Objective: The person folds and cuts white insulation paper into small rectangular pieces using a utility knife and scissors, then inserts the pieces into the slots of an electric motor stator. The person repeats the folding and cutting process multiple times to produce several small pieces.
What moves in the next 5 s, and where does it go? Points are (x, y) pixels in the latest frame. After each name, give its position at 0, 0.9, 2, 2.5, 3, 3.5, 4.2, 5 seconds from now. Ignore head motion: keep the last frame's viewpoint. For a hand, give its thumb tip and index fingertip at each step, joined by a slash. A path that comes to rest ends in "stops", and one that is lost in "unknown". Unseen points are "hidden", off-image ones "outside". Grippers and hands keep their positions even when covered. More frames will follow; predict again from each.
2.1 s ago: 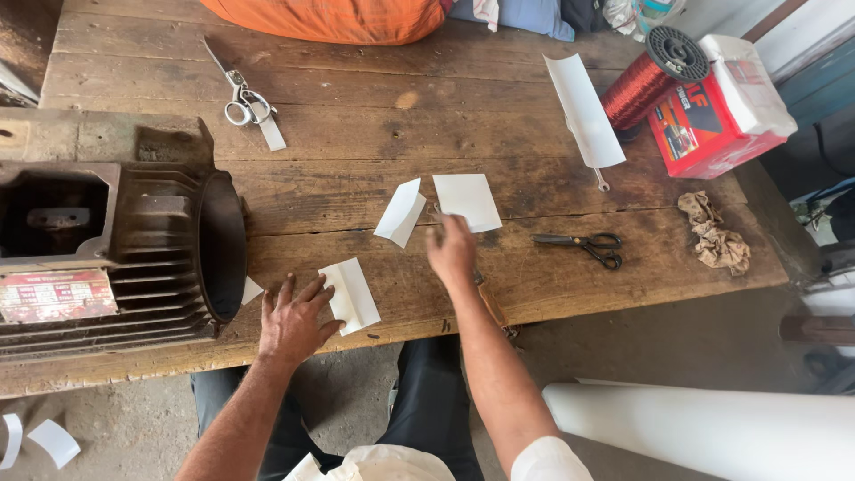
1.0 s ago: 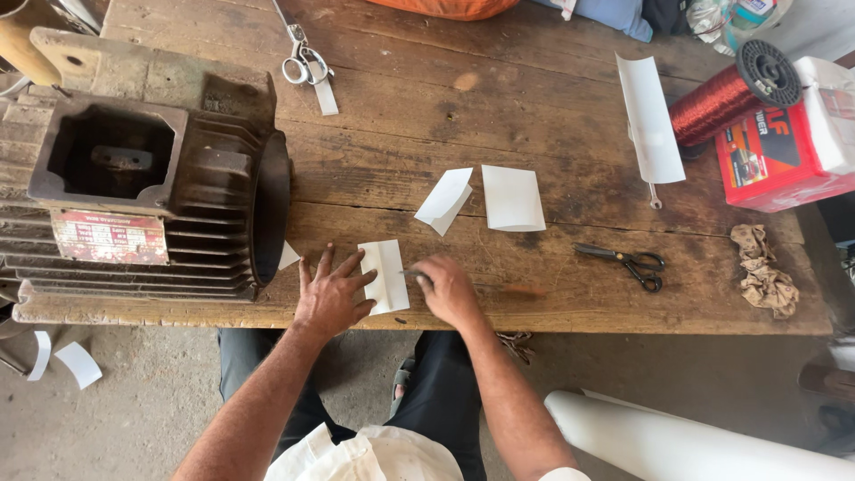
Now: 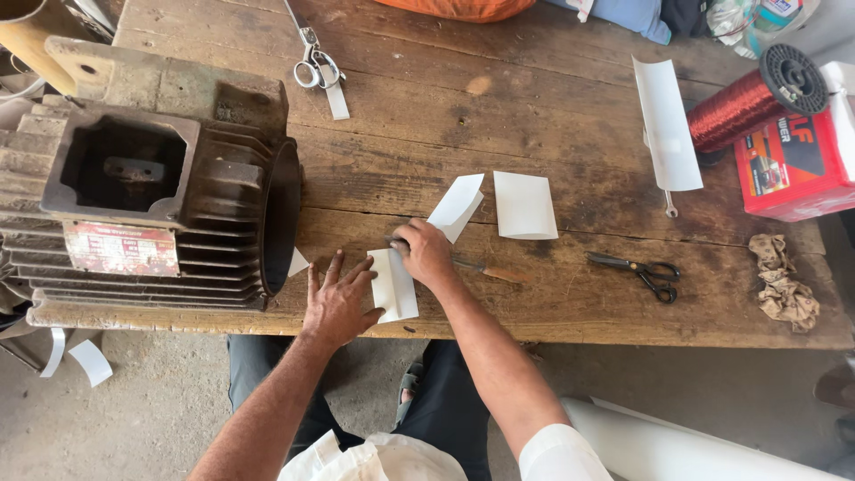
long knife with wooden handle: (458, 261) (476, 295) (508, 261) stops
left hand: (379, 315)/(372, 274) (374, 343)/(380, 292) (385, 312)/(380, 279) (374, 290)/(368, 271) (386, 304)/(374, 266) stops
right hand: (391, 246)/(397, 240) (425, 320)/(415, 319) (408, 274)/(403, 267) (378, 285)/(382, 260) (387, 273)/(382, 251) stops

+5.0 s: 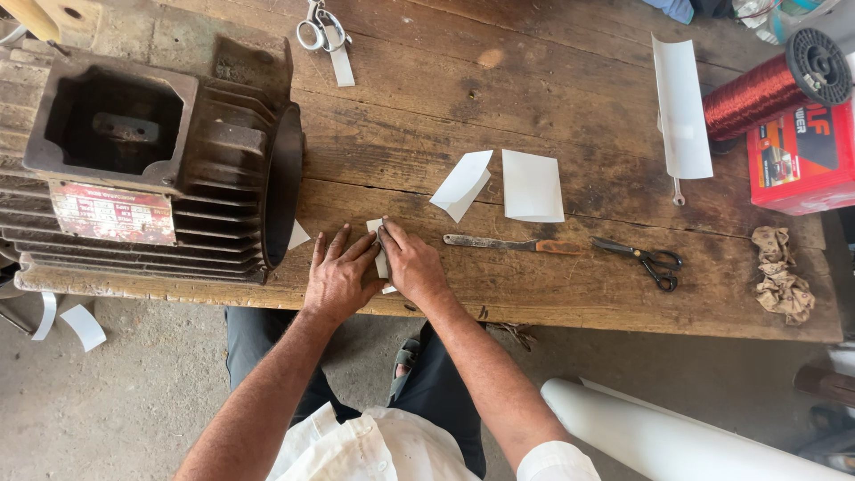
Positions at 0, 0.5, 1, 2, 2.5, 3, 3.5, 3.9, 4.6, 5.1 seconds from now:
long knife with wooden handle: (512, 244) (512, 244) (512, 244) (502, 274) (468, 255) (458, 217) (475, 266) (491, 265) (486, 277) (488, 336)
white insulation paper piece: (382, 257) (383, 256) (383, 255) (382, 254) (387, 254) (384, 258) (386, 257) (382, 260) (413, 284) (419, 296)
left hand: (388, 288)/(376, 245) (390, 289)/(377, 246) (387, 291)/(375, 247) (386, 285)/(379, 248) (389, 288)/(380, 251) (387, 288)/(376, 252) (388, 288)/(376, 253) (381, 286)/(397, 253) (413, 297)/(406, 284) (417, 307)/(423, 289)
right hand: (390, 255)/(385, 229) (392, 260)/(386, 230) (397, 294)/(398, 285) (450, 318)/(449, 311) (405, 270)/(408, 265) (391, 214)/(392, 204) (420, 294)/(410, 291) (428, 287)/(423, 276) (522, 317)/(534, 310) (490, 339)/(504, 341)

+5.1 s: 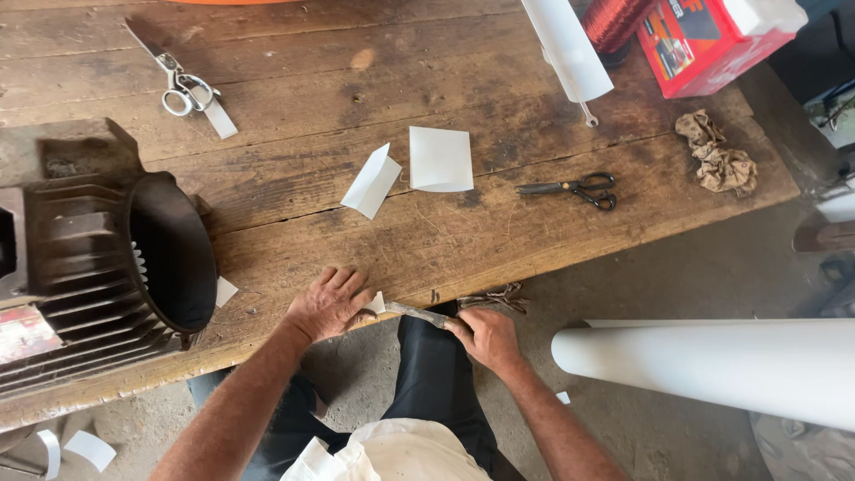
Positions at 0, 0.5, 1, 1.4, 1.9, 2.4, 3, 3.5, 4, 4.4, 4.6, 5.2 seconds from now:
long knife with wooden handle: (446, 322) (442, 324) (318, 351) (343, 397) (438, 311) (440, 303) (445, 318) (442, 324) (431, 324) (334, 326) (314, 372) (399, 358)
white insulation paper piece: (369, 305) (367, 315) (362, 311) (354, 308) (361, 303) (368, 297) (363, 313) (361, 317) (363, 314) (357, 314) (354, 317) (348, 325)
left hand: (370, 316)/(371, 297) (366, 322)/(387, 301) (349, 332)/(382, 300) (363, 332)/(384, 286) (337, 263)/(342, 257) (375, 304)/(369, 281) (361, 318)/(380, 303) (360, 320)/(378, 303) (364, 320)/(379, 302) (358, 325)/(381, 299) (368, 327)/(384, 294) (338, 342)/(352, 316)
right hand: (446, 324)/(463, 321) (438, 328)/(455, 326) (334, 355)/(354, 354) (380, 393)/(395, 386) (476, 337)/(478, 341) (472, 324)/(477, 325) (453, 322)/(473, 323) (450, 326)/(471, 328) (434, 325)/(455, 327) (348, 350)/(371, 351) (326, 383)/(350, 376) (440, 363)/(446, 364)

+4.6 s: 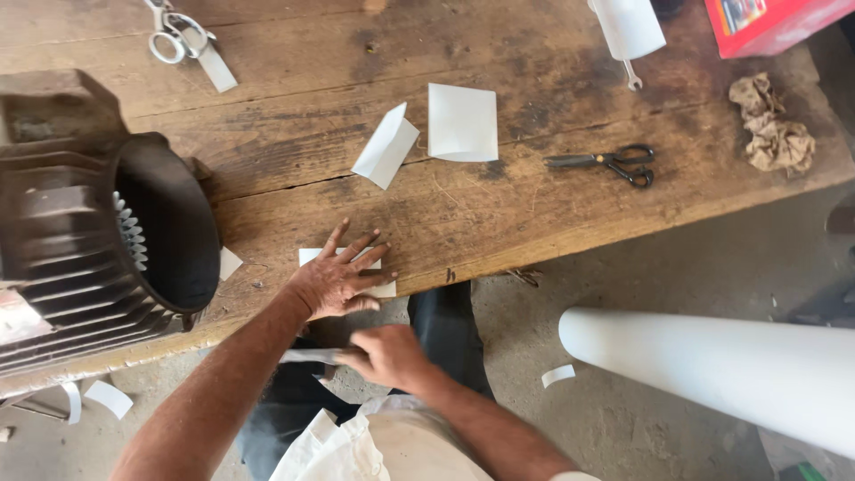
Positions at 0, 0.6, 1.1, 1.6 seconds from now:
long knife with wooden handle: (321, 355) (409, 342) (426, 294) (449, 274)
white insulation paper piece: (362, 297) (355, 305) (343, 317) (350, 300)
left hand: (377, 308)/(395, 273) (345, 322)/(360, 296) (345, 326)/(354, 318) (345, 301)/(350, 295)
right hand: (333, 367)/(358, 359) (452, 350)/(458, 350) (467, 323)/(463, 330) (480, 315)/(471, 325)

